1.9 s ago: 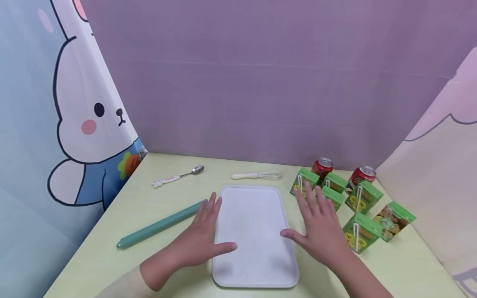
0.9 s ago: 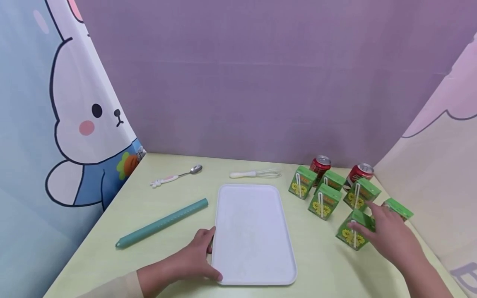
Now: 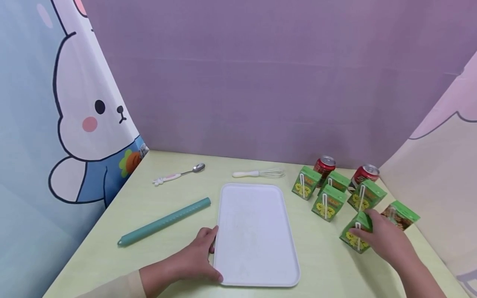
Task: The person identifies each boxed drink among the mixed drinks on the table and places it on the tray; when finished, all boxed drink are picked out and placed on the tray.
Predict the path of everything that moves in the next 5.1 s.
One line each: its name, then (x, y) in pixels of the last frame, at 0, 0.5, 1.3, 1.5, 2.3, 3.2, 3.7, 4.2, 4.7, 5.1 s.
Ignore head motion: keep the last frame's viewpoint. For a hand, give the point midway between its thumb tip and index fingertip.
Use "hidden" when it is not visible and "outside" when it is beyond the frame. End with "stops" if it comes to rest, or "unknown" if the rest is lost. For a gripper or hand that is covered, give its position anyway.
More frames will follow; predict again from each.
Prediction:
green drink carton with yellow flowers: (357, 232) (337, 221) (276, 192) (261, 187) (234, 187) stops
right hand: (356, 221) (334, 214) (273, 185) (257, 182) (227, 182) (238, 169) (294, 160) (324, 177) (325, 190) (324, 190)

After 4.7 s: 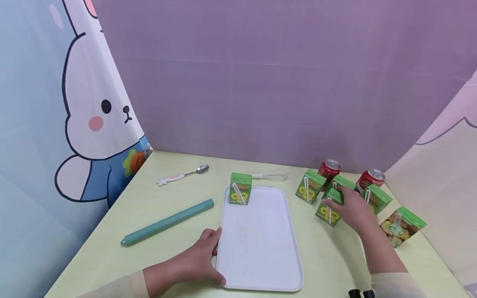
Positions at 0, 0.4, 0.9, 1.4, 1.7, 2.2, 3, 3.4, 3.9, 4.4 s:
green drink carton with yellow flowers: (330, 208) (329, 207) (326, 206) (303, 192) (286, 189) (270, 192) stops
right hand: (330, 193) (328, 194) (323, 194) (300, 185) (283, 183) (266, 187) (266, 185) (285, 169) (305, 173) (306, 181)

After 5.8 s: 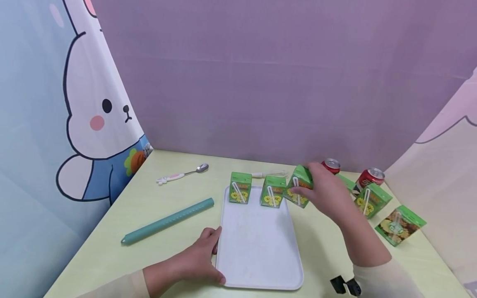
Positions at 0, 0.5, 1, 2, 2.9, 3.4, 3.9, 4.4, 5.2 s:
green drink carton with yellow flowers: (299, 186) (259, 200) (239, 204) stops
green drink carton with yellow flowers: (347, 183) (347, 183) (347, 183) (347, 183) (347, 183) (347, 183) (334, 191) (334, 192) (316, 191)
right hand: (296, 182) (253, 193) (233, 200) (233, 197) (316, 164) (332, 174) (334, 182) (334, 183) (312, 184)

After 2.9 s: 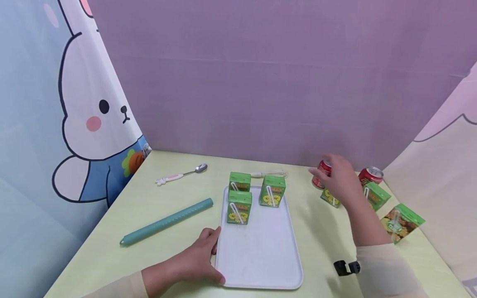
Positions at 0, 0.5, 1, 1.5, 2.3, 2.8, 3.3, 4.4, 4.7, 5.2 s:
green drink carton with yellow flowers: (331, 198) (331, 198) (333, 191) (333, 192) (313, 191) (289, 205) (272, 210) stops
right hand: (315, 163) (332, 173) (333, 182) (334, 182) (311, 183) (285, 199) (268, 204) (270, 201) (291, 189) (345, 185)

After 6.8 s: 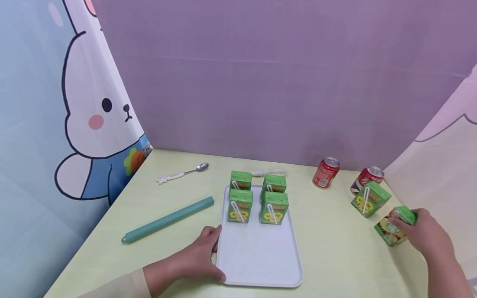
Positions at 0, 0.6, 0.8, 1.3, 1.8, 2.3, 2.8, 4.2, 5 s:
green drink carton with brown picture: (395, 226) (372, 216) (360, 214) (320, 219) (285, 231) (256, 233) (239, 236) stops
right hand: (404, 217) (377, 206) (361, 205) (318, 211) (281, 224) (252, 229) (234, 230) (291, 186) (368, 176)

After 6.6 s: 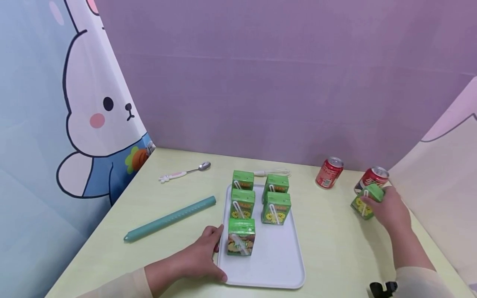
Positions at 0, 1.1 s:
green drink carton with yellow flowers: (367, 202) (326, 205)
right hand: (370, 195) (324, 200)

